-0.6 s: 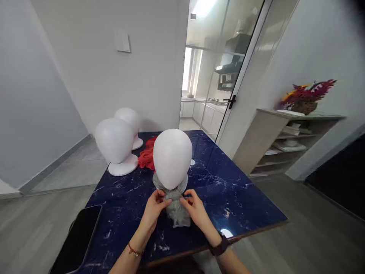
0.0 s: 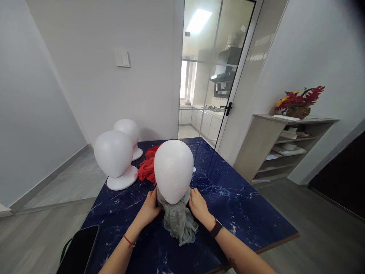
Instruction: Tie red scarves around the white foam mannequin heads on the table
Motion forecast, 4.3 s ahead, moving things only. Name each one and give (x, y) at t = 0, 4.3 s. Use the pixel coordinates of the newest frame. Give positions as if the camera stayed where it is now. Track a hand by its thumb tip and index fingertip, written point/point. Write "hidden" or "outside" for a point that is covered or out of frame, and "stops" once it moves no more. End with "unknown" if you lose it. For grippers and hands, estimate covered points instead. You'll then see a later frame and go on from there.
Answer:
white foam mannequin head: (174, 170) (202, 129)
red scarf: (147, 170) (187, 164)
gray scarf: (178, 218) (201, 148)
left hand: (159, 205)/(163, 189) (128, 173)/(116, 171)
right hand: (190, 193)/(187, 193) (205, 162)/(207, 157)

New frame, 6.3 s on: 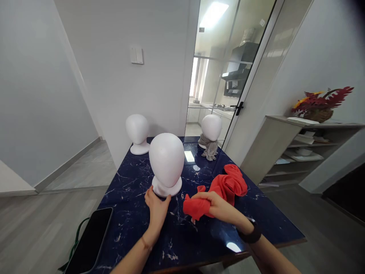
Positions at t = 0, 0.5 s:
red scarf: (216, 183) (212, 210)
left hand: (170, 193)/(155, 183) (155, 209)/(161, 205)

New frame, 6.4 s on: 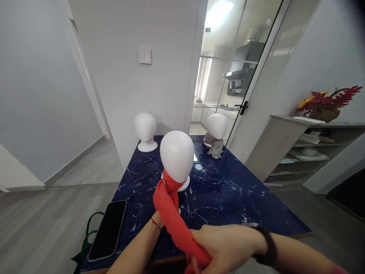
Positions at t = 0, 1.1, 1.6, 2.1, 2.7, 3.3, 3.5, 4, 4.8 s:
red scarf: (170, 207) (165, 188) (170, 187) (170, 186) (171, 188) (163, 179) (165, 180) (173, 189) (184, 198)

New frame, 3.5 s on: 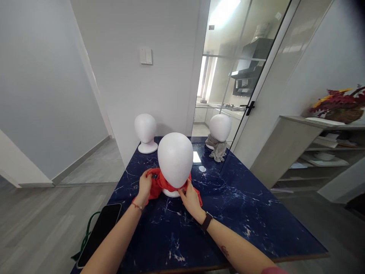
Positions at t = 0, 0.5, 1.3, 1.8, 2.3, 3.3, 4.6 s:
red scarf: (162, 183) (171, 194) (180, 205) (177, 205) (180, 202) (179, 200) (176, 196)
left hand: (152, 173)/(153, 169) (171, 193)/(170, 191) (174, 196)/(180, 195) (181, 198)/(180, 201) (184, 200)/(184, 203) (176, 196)/(176, 200) (180, 202)/(177, 200)
right hand: (180, 188)/(185, 176) (181, 188)/(185, 177) (190, 197)/(188, 198) (181, 211)/(177, 214) (185, 204)/(184, 203) (187, 198)/(185, 203) (195, 184)/(199, 180)

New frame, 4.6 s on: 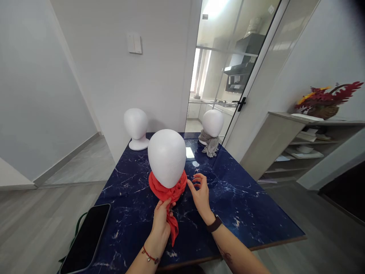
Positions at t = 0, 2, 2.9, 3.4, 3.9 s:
red scarf: (168, 193) (171, 195) (174, 200) (173, 202) (173, 205)
left hand: (172, 199)/(169, 197) (176, 202)/(176, 200) (176, 194)/(174, 200) (165, 196)/(163, 201) unknown
right hand: (187, 180)/(191, 176) (176, 213)/(176, 218) (178, 191)/(180, 201) (184, 188)/(184, 196) (182, 172)/(179, 167)

